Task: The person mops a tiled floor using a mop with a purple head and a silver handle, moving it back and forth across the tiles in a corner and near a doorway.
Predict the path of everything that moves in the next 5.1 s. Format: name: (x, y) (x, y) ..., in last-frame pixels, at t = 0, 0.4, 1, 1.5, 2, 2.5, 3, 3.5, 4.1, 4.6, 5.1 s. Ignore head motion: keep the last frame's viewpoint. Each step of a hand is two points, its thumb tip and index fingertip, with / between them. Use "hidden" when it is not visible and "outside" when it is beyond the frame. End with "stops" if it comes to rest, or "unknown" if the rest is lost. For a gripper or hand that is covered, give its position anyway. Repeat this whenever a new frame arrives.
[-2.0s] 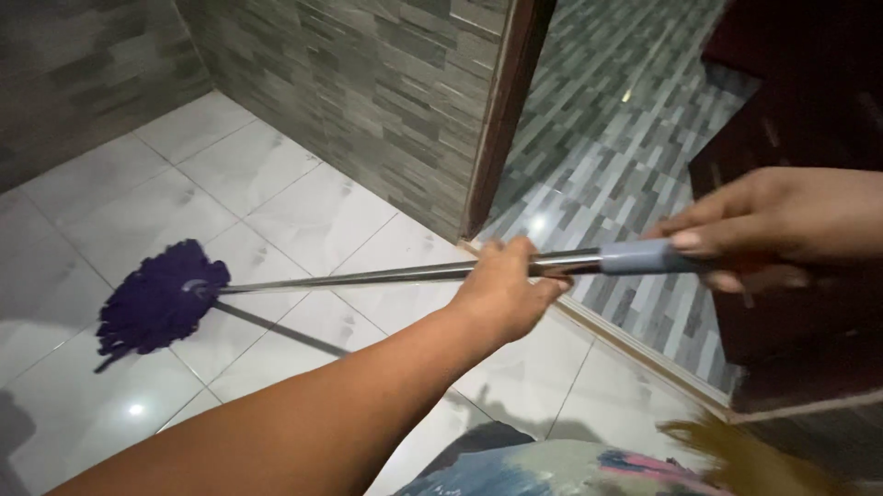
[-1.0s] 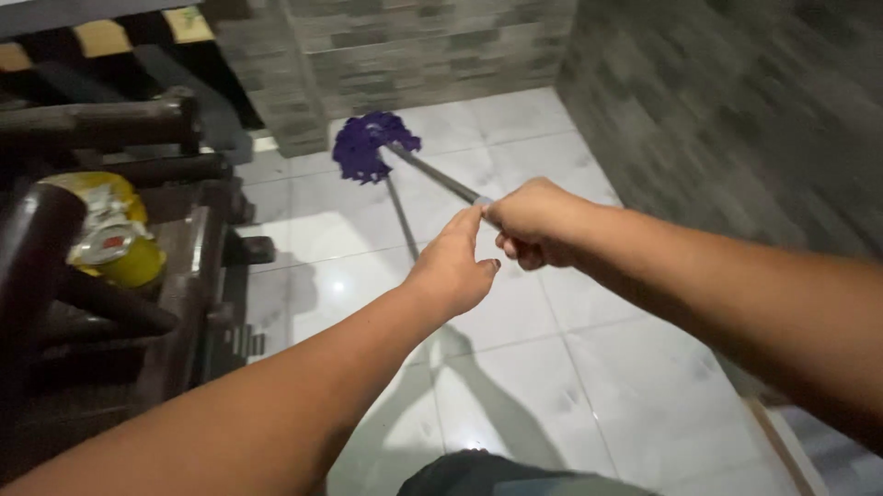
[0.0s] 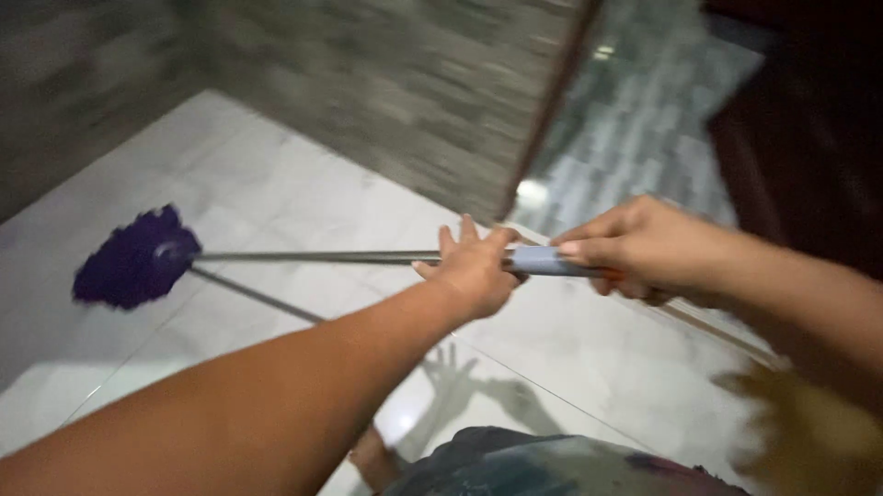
mop with purple head and silver handle: (331, 256) (456, 291) (215, 193) (161, 148) (345, 226) (513, 294) (261, 194) (217, 169) (467, 275) (579, 322) (413, 200)
left hand: (524, 280)/(516, 239) (715, 379)/(691, 352) (289, 281)/(260, 233) (240, 280)/(219, 237) (520, 275)/(531, 218) (861, 422)/(820, 369) (395, 234)/(396, 204) (323, 218)/(305, 152) (720, 334)/(713, 290) outside (538, 252)/(535, 239)
right hand: (564, 251)/(555, 250) (798, 350)/(784, 357) (337, 213)/(336, 220) (263, 162)/(267, 175) (552, 245)/(536, 250) outside/(870, 378) (395, 203)/(394, 219) (320, 176)/(328, 197) (773, 296)/(761, 325) outside (592, 219)/(580, 231)

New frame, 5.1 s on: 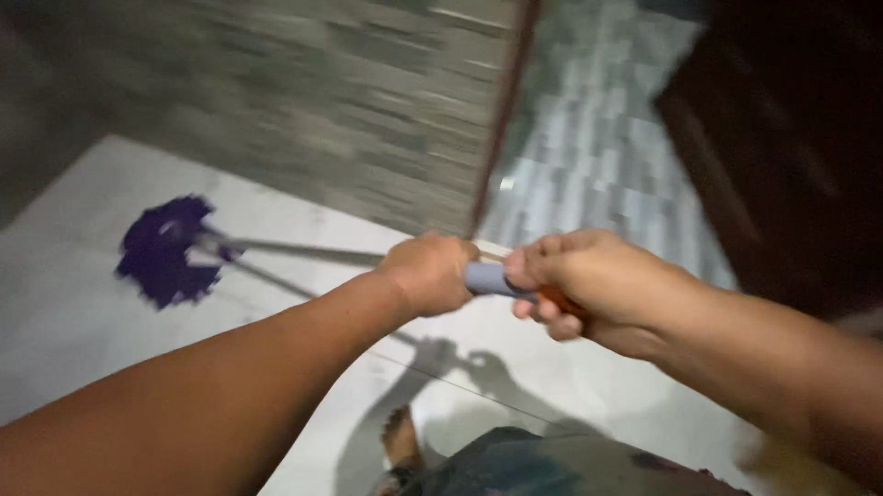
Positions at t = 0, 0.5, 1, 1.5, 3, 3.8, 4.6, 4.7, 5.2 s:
mop with purple head and silver handle: (317, 254) (230, 176) (387, 181) (478, 223) (244, 161) (543, 232) (128, 218) (121, 238) (336, 319)
left hand: (471, 291)/(469, 275) (333, 217)/(322, 180) (568, 221)/(548, 189) (759, 270)/(729, 244) (372, 208)/(376, 159) (856, 276)/(812, 248) (237, 311)/(184, 251) (228, 319)/(167, 257) (552, 384)/(529, 338)
right hand: (513, 263)/(505, 275) (321, 192)/(330, 201) (589, 182)/(588, 205) (804, 243)/(786, 257) (376, 176)/(398, 192) (867, 223)/(875, 262) (221, 226)/(253, 230) (212, 264)/(231, 262) (563, 403)/(553, 383)

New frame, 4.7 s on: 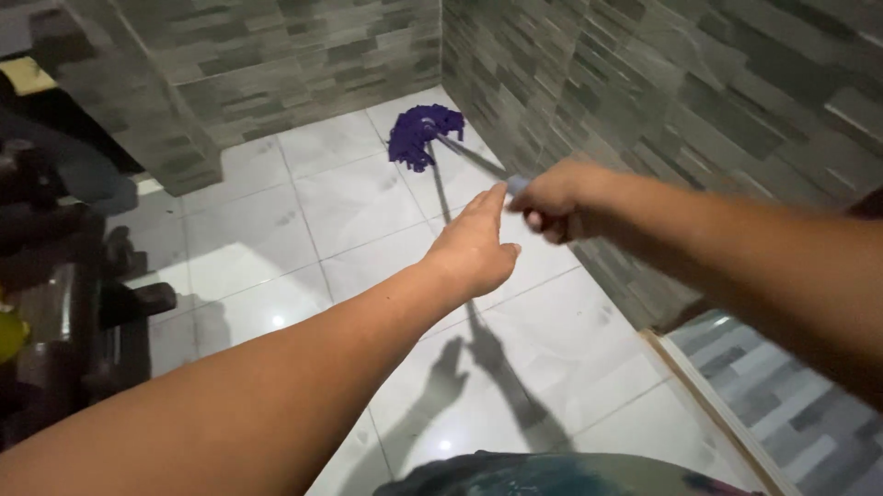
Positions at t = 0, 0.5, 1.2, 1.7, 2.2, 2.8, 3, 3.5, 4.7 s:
mop with purple head and silver handle: (468, 156) (607, 298) (686, 356) (444, 222) (399, 207) (581, 373) (576, 408) (440, 361) (525, 481)
left hand: (512, 249)/(496, 183) outside/(780, 437) outside (529, 271)/(533, 239) (452, 265)/(474, 230) outside outside (609, 462)/(610, 404) outside
right hand: (505, 204)/(523, 209) outside outside (518, 260)/(547, 293) (466, 263)/(482, 271) outside outside (622, 495)/(626, 484) outside

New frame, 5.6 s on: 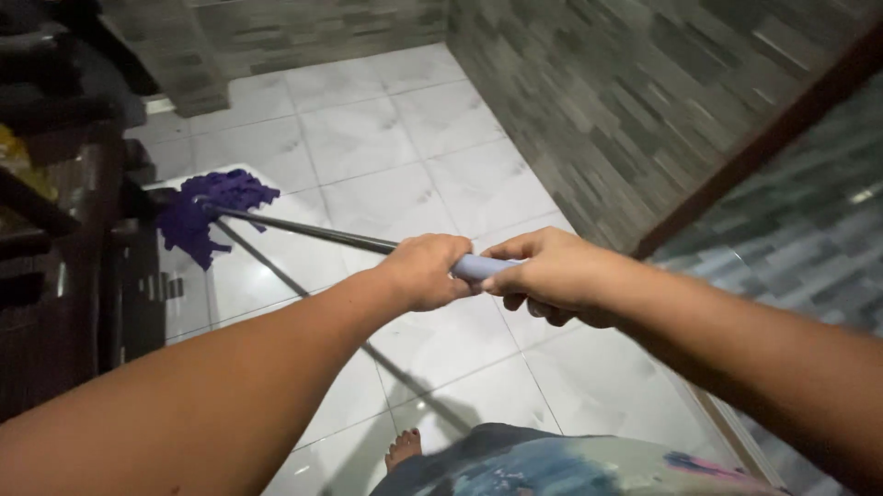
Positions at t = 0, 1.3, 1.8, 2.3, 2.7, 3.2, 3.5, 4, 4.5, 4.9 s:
mop with purple head and silver handle: (315, 231) (539, 221) (321, 247) (434, 222) (614, 214) (564, 205) (420, 222) (349, 283) (606, 326) (698, 330)
left hand: (478, 291)/(462, 269) (726, 208)/(710, 189) (430, 248)/(414, 234) (567, 232)/(541, 226) (875, 163)/(834, 152) (738, 192)/(705, 187) (527, 225)/(509, 208) (491, 271)/(473, 249) (881, 276)/(828, 248) outside
right hand: (488, 287)/(477, 269) (849, 177)/(811, 155) (497, 244)/(475, 239) (653, 223)/(613, 216) outside (833, 166)/(791, 160) (598, 198)/(573, 199) (548, 288)/(516, 283) outside/(836, 220) outside

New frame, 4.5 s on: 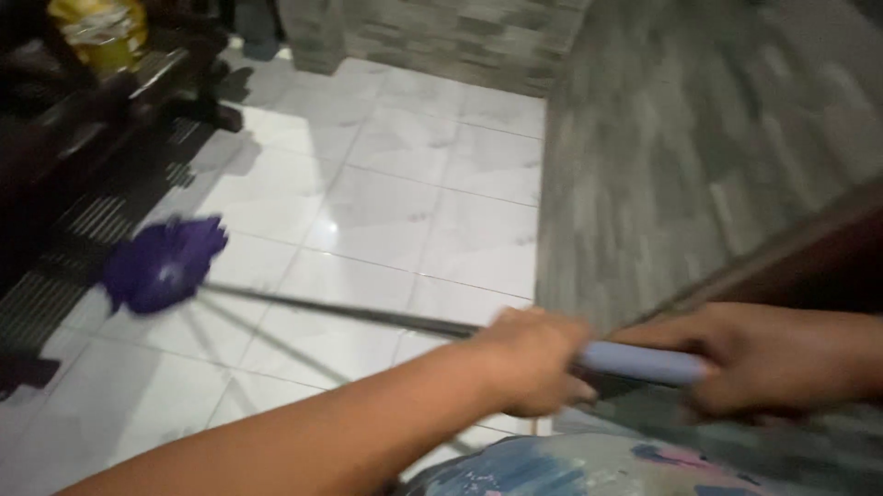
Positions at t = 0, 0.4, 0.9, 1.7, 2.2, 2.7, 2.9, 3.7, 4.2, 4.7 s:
mop with purple head and silver handle: (352, 313) (432, 367) (134, 298) (291, 380) (426, 417) (131, 405) (32, 421) (463, 348) (414, 307) (200, 224)
left hand: (589, 398)/(578, 359) (670, 424)/(657, 378) (288, 338)/(280, 292) (517, 434)/(509, 401) (757, 471)/(761, 393) (333, 373)/(321, 340) (243, 386)/(236, 362) (586, 363)/(594, 332) (490, 361)/(498, 336) (308, 347)/(297, 267)
right hand: (698, 408)/(626, 352) (860, 432)/(778, 374) (303, 341)/(305, 322) (621, 463)/(571, 398) outside/(874, 362) (373, 384)/(379, 344) (259, 410)/(278, 364) (877, 357)/(825, 324) (679, 424)/(671, 412) (316, 266)/(325, 290)

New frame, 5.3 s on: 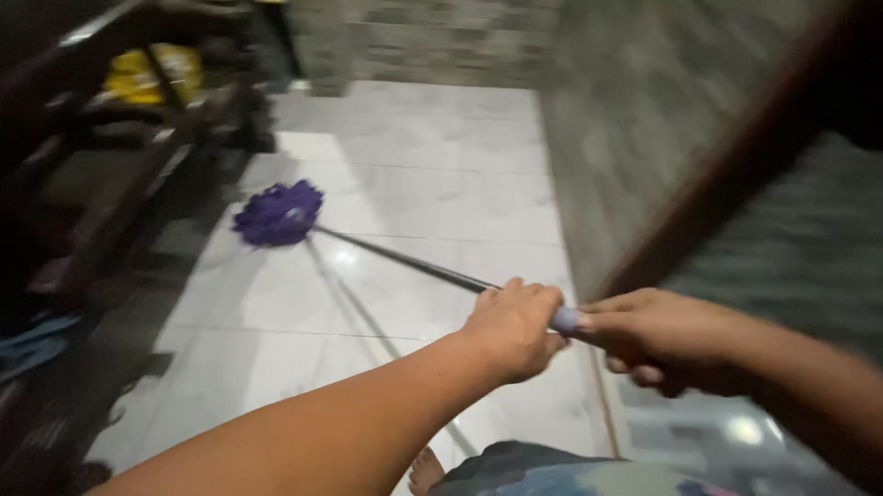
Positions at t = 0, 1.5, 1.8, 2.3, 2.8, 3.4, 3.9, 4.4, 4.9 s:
mop with purple head and silver handle: (414, 263) (260, 182) (321, 218) (487, 407) (421, 393) (328, 180) (407, 203) (643, 402) (700, 423)
left hand: (565, 345)/(556, 313) (313, 261)/(313, 201) (379, 294)/(418, 278) outside outside/(654, 488) (394, 247)/(394, 225) (485, 268)/(482, 249) outside outside
right hand: (569, 318)/(579, 345) (329, 221)/(334, 235) (392, 274)/(406, 308) outside outside (382, 224)/(392, 235) (512, 249)/(519, 261) outside outside

